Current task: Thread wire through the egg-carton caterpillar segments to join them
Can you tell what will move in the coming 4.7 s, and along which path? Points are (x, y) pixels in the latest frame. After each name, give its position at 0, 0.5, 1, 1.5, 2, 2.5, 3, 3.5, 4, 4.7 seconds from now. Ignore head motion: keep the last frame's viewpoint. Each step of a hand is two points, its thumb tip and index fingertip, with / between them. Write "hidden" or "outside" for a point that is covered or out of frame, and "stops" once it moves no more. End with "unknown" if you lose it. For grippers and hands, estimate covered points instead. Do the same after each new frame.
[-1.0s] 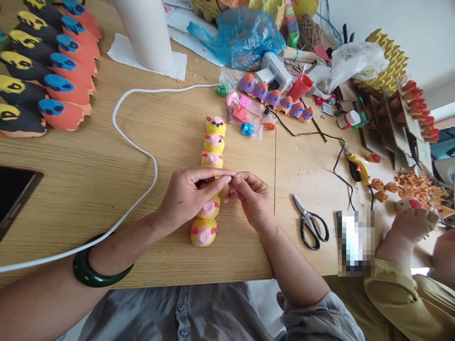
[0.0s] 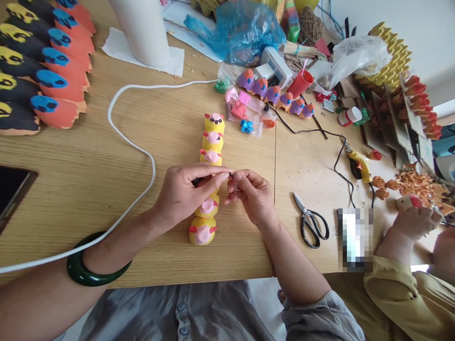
left hand: (227, 175)/(233, 174) (226, 174)/(229, 175) (229, 177)/(235, 178) (227, 172)/(227, 183) (230, 170)/(221, 185) (231, 178)/(225, 192) (229, 177)/(235, 173) (227, 180)/(235, 180) (227, 174)/(231, 177) (217, 153)/(219, 167)
right hand: (234, 173)/(231, 182) (236, 170)/(230, 182) (232, 174)/(230, 182) (233, 174)/(228, 187) (239, 170)/(229, 182) (231, 183)/(228, 178) (238, 173)/(236, 184) (235, 173)/(231, 191) (230, 184)/(232, 170) (246, 165)/(240, 179)

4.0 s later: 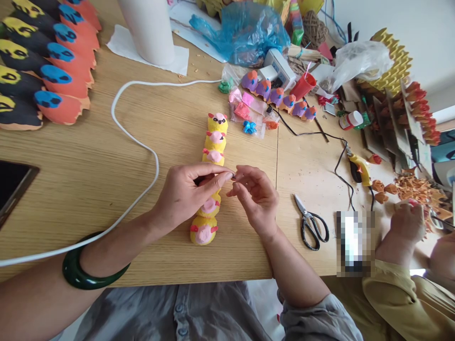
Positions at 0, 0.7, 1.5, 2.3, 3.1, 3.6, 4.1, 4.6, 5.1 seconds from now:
left hand: (231, 175)/(234, 178) (221, 153)/(222, 167) (212, 155)/(219, 160) (229, 175)/(234, 171) (227, 176)/(235, 164) (227, 174)/(233, 172) (230, 176)/(236, 169) (228, 174)/(229, 174) (228, 172)/(232, 169)
right hand: (233, 184)/(235, 171) (249, 166)/(242, 180) (249, 163)/(245, 175) (241, 168)/(233, 183) (239, 169)/(231, 171) (236, 170)/(228, 180) stops

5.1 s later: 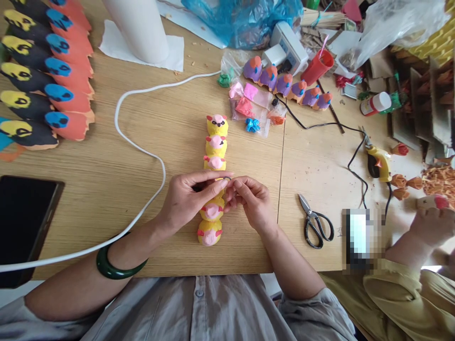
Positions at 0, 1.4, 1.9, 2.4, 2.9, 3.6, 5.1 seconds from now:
right hand: (235, 180)/(229, 189) (235, 184)/(230, 188) (238, 180)/(235, 185) (239, 179)/(235, 185) (242, 176)/(238, 186) (235, 181)/(235, 188) (233, 183)/(236, 184)

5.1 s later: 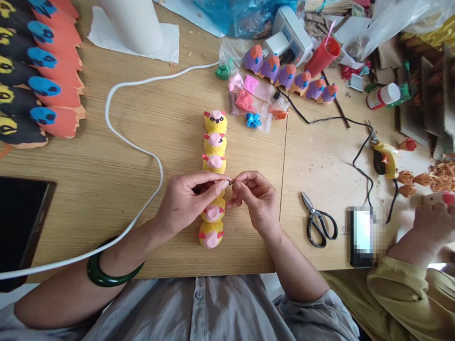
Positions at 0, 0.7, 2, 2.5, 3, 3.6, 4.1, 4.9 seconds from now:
left hand: (226, 182)/(231, 184) (228, 185)/(233, 187) (225, 178)/(226, 188) (226, 184)/(229, 185) (226, 181)/(228, 185) (225, 181)/(225, 190) (226, 181)/(230, 182) (220, 174)/(204, 199)
right hand: (233, 183)/(236, 182) (232, 185)/(234, 184) (231, 183)/(231, 188) (230, 184)/(232, 190) (230, 183)/(231, 188) (231, 184)/(233, 187) (232, 185)/(232, 179) (242, 177)/(240, 188)

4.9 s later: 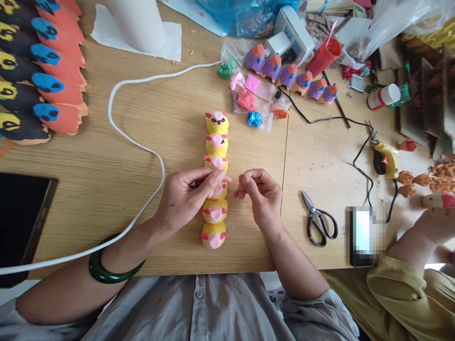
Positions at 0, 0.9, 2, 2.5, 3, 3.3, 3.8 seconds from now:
left hand: (222, 172)/(206, 196) (226, 174)/(222, 189) (223, 175)/(231, 179) (229, 182)/(234, 183) (231, 185)/(235, 176) (228, 181)/(232, 180) (228, 183)/(234, 173)
right hand: (244, 175)/(241, 186) (242, 172)/(239, 190) (240, 175)/(240, 187) (242, 174)/(235, 189) (237, 178)/(235, 190) (238, 176)/(231, 185) (235, 179)/(235, 184)

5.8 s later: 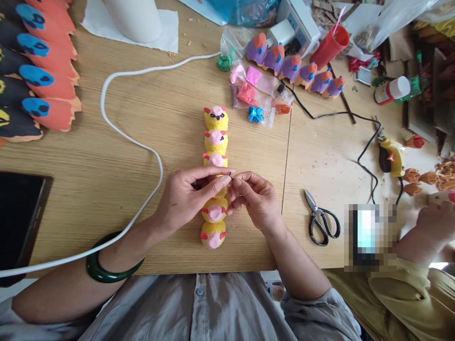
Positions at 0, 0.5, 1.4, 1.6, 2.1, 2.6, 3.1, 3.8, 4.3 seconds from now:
tiny black clay piece: (231, 176) (230, 177) (233, 179) (232, 180) (233, 181) (229, 175) (233, 177) (231, 178) (209, 148)
black clay lump: (197, 185) (195, 184) (199, 187) (199, 188) (199, 186) (192, 181) (197, 190) (196, 184) (179, 158)
left hand: (230, 179)/(233, 176) (228, 177)/(230, 179) (227, 181)/(233, 182) (228, 182)/(234, 184) (229, 182)/(231, 189) (221, 173)/(214, 194) (227, 178)/(229, 190) (227, 177)/(230, 181) (206, 146)/(208, 151)

